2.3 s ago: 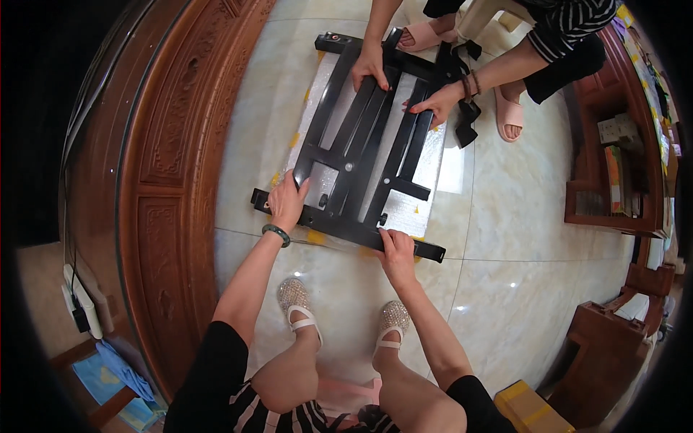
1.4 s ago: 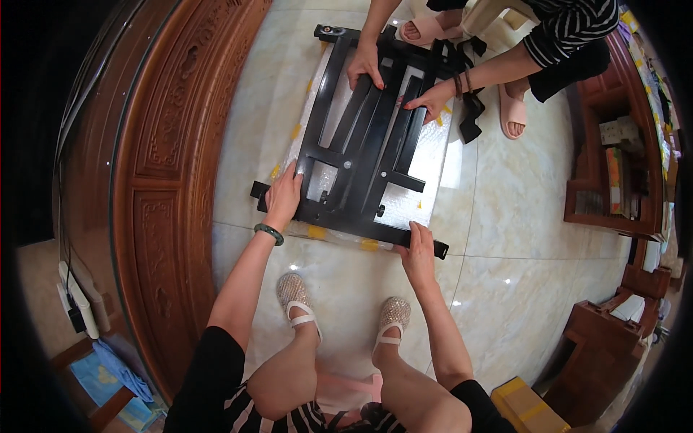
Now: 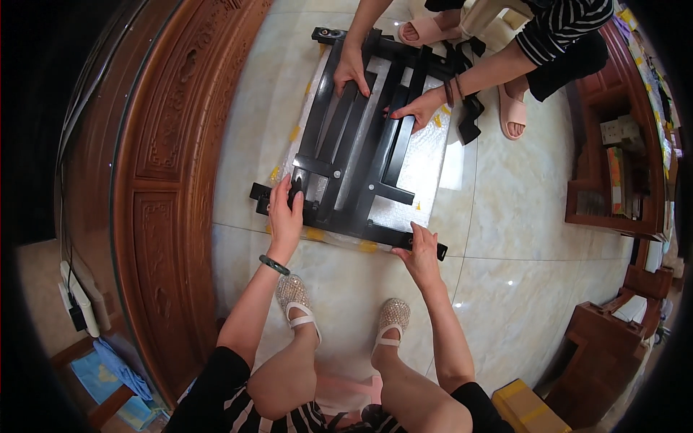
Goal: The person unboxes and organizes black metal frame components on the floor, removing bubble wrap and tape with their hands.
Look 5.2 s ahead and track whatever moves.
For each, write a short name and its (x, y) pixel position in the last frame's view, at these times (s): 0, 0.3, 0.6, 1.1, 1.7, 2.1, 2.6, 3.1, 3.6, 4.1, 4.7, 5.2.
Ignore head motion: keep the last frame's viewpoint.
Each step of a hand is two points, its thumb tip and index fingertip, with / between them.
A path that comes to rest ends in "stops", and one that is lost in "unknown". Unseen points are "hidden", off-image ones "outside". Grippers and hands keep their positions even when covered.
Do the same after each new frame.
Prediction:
black H-shaped metal leg frame: (315, 114) (317, 114) (316, 115) (315, 115) (317, 113) (317, 113) (316, 113) (319, 111) (314, 125) (309, 118) (295, 122) (299, 148)
black folding metal arm with knob: (343, 139) (343, 139) (345, 134) (355, 115) (357, 118) (346, 102) (385, 24) stops
left hand: (298, 193)/(288, 176) (308, 201)/(300, 184) (318, 204)/(312, 189) (325, 193)/(316, 176) (325, 193)/(323, 182) (313, 192)/(312, 187) (281, 189)/(277, 178) (310, 189)/(295, 178) (309, 188)/(292, 174) (306, 189)/(289, 174) (296, 213)/(276, 198) (298, 269)/(276, 249)
right hand: (395, 251)/(413, 223) (394, 251)/(414, 223) (393, 251)/(414, 223) (393, 248)/(413, 221) (397, 235)/(417, 214) (396, 237)/(415, 216) (390, 245)/(407, 220) (387, 248)/(395, 223) (389, 248)/(393, 227) (389, 247)/(394, 227) (390, 266)/(392, 244) (393, 316)/(396, 300)

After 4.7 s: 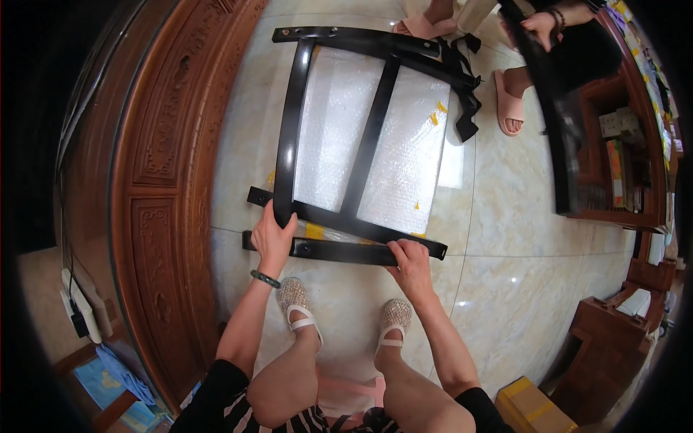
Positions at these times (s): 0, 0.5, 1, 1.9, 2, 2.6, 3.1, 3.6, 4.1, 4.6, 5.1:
black H-shaped metal leg frame: (290, 124) (294, 151) (446, 182) (535, 298) (532, 300) (502, 309) (493, 306) (486, 307) (488, 300) (489, 294) (489, 294)
black folding metal arm with knob: (549, 92) (549, 92) (549, 92) (549, 92) (549, 92) (549, 92) (549, 92) (444, 130) (403, 140) (402, 133) (398, 133)
left hand: (294, 216)/(274, 201) (297, 271)/(275, 252) (352, 293)/(344, 270) (448, 332)/(463, 306) (451, 338)/(470, 312) (449, 111)/(417, 69) (463, 119)/(447, 112) (408, 184)/(394, 181) (383, 202)/(370, 201) (385, 196)/(370, 193) (384, 200)/(372, 192)
right hand: (390, 267)/(392, 244) (394, 317)/(397, 301) (399, 348)/(416, 339) (507, 288)/(512, 290) (507, 293)/(511, 294) (480, 312)/(485, 311) (474, 312)/(479, 312) (472, 311)/(477, 314) (470, 307)/(476, 315) (479, 251)/(489, 249) (381, 150)/(411, 147)

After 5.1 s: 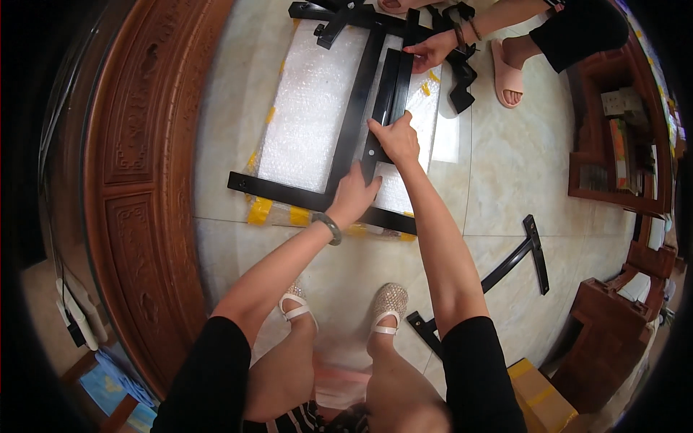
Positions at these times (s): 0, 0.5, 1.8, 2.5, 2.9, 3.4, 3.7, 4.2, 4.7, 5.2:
black folding metal arm with knob: (342, 17) (342, 17) (341, 101) (346, 100) (344, 102) (341, 98) (347, 98) (343, 96) stops
black fabric strap: (463, 77) (463, 77) (463, 77) (463, 77) (463, 77) (460, 107) (470, 152) (479, 155) (439, 132) (413, 131)
left hand: (378, 178)/(365, 170) (342, 182)/(335, 162) (339, 157)/(328, 120) (338, 158)/(334, 124) (337, 163)/(332, 129) (334, 164)/(329, 131) (337, 165)/(331, 130) (323, 161)/(313, 131) (314, 89)/(315, 84) (333, 78)/(335, 86)
right hand: (374, 124)/(407, 120) (374, 124)/(409, 121) (381, 123)/(404, 116) (383, 125)/(409, 114) (462, 111)/(470, 105) (472, 162)/(470, 162) (460, 226)/(464, 227) (473, 157)/(478, 156) (435, 124)/(428, 124) (406, 108)/(411, 114)

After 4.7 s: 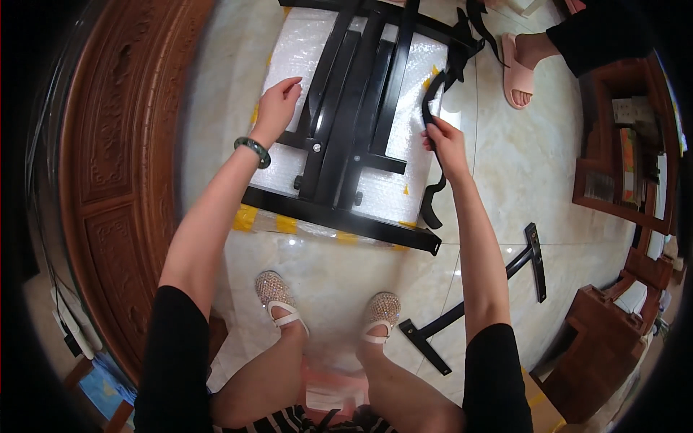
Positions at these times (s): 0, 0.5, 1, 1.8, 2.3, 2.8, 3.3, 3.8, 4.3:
black fabric strap: (433, 135) (404, 132) (406, 143) (409, 141) (412, 141) (407, 141) (412, 141) (418, 140) (418, 140)
left hand: (296, 87)/(297, 80) (317, 74)/(320, 82) (317, 68)/(327, 79) (324, 35)/(340, 50) (332, 35)/(347, 54) (336, 38)/(346, 56) (342, 43)/(349, 62) (279, 97)/(284, 93) (228, 260)/(238, 245)
right hand: (428, 125)/(422, 124) (397, 106)/(403, 112) (414, 70)/(401, 85) (422, 51)/(382, 71) (417, 47)/(384, 66) (405, 51)/(383, 62) (398, 56)/(385, 67) (414, 80)/(410, 83) (422, 137)/(426, 137)

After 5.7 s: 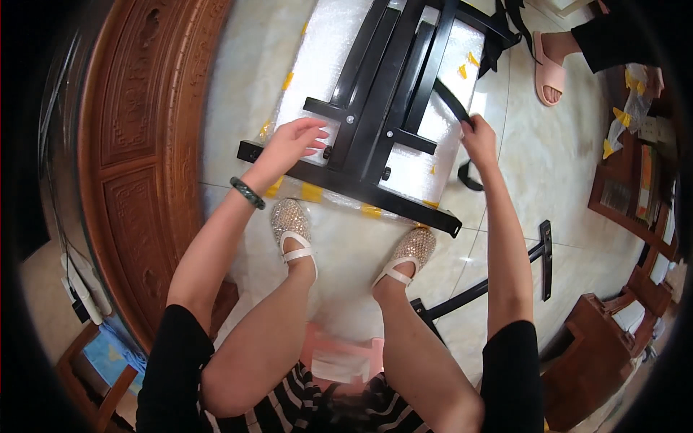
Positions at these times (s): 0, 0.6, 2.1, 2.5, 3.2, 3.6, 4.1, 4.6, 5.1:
black fabric strap: (463, 117) (450, 197) (439, 199) (444, 205) (446, 205) (445, 205) (450, 203) (483, 115) (477, 98)
left hand: (318, 128)/(326, 126) (312, 141)/(322, 138) (321, 135)/(326, 132) (333, 133)/(334, 132) (345, 127)/(345, 134) (345, 126)/(347, 131) (337, 134)/(336, 133) (349, 17)/(352, 34) (377, 11)/(385, 31)
right hand: (463, 127)/(464, 129) (455, 199)/(465, 193) (413, 161)/(414, 162) (405, 164)/(409, 164) (399, 154)/(402, 152) (400, 154)/(404, 151) (403, 164)/(409, 166) (473, 60)/(475, 61) (441, 49)/(439, 47)

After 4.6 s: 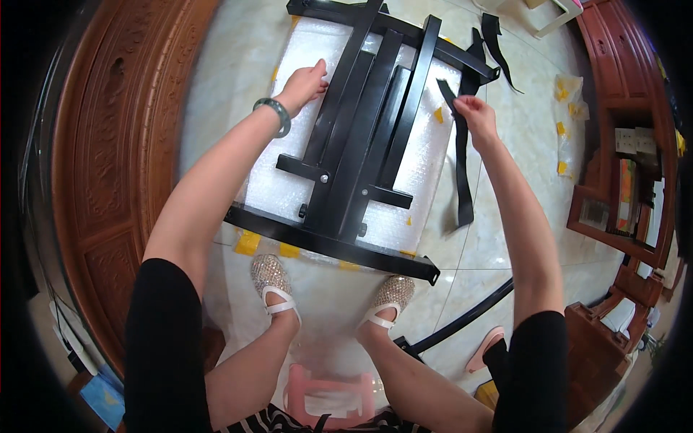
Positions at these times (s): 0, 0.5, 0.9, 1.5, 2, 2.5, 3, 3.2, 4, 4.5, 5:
black fabric strap: (461, 157) (455, 139) (443, 136) (436, 143) (437, 139) (437, 135) (437, 132) (438, 133) (445, 137) (435, 133) hidden
left hand: (326, 63)/(328, 80) (355, 56)/(363, 76) (359, 59)/(363, 72) (349, 61)/(354, 72) (360, 61)/(367, 72) (359, 62)/(367, 74) (360, 61)/(369, 73) (363, 61)/(369, 72) (368, 58)/(373, 72) (368, 62)/(366, 70) (373, 62)/(367, 71)
right hand: (452, 103)/(454, 102) (420, 92)/(418, 89) (415, 92)/(410, 88) (416, 89)/(408, 86) (410, 88)/(404, 89) (414, 82)/(416, 78) (408, 83)/(403, 79) (407, 82)/(403, 80) (396, 89)/(393, 85) (397, 84)/(399, 79) (406, 78)/(416, 78)

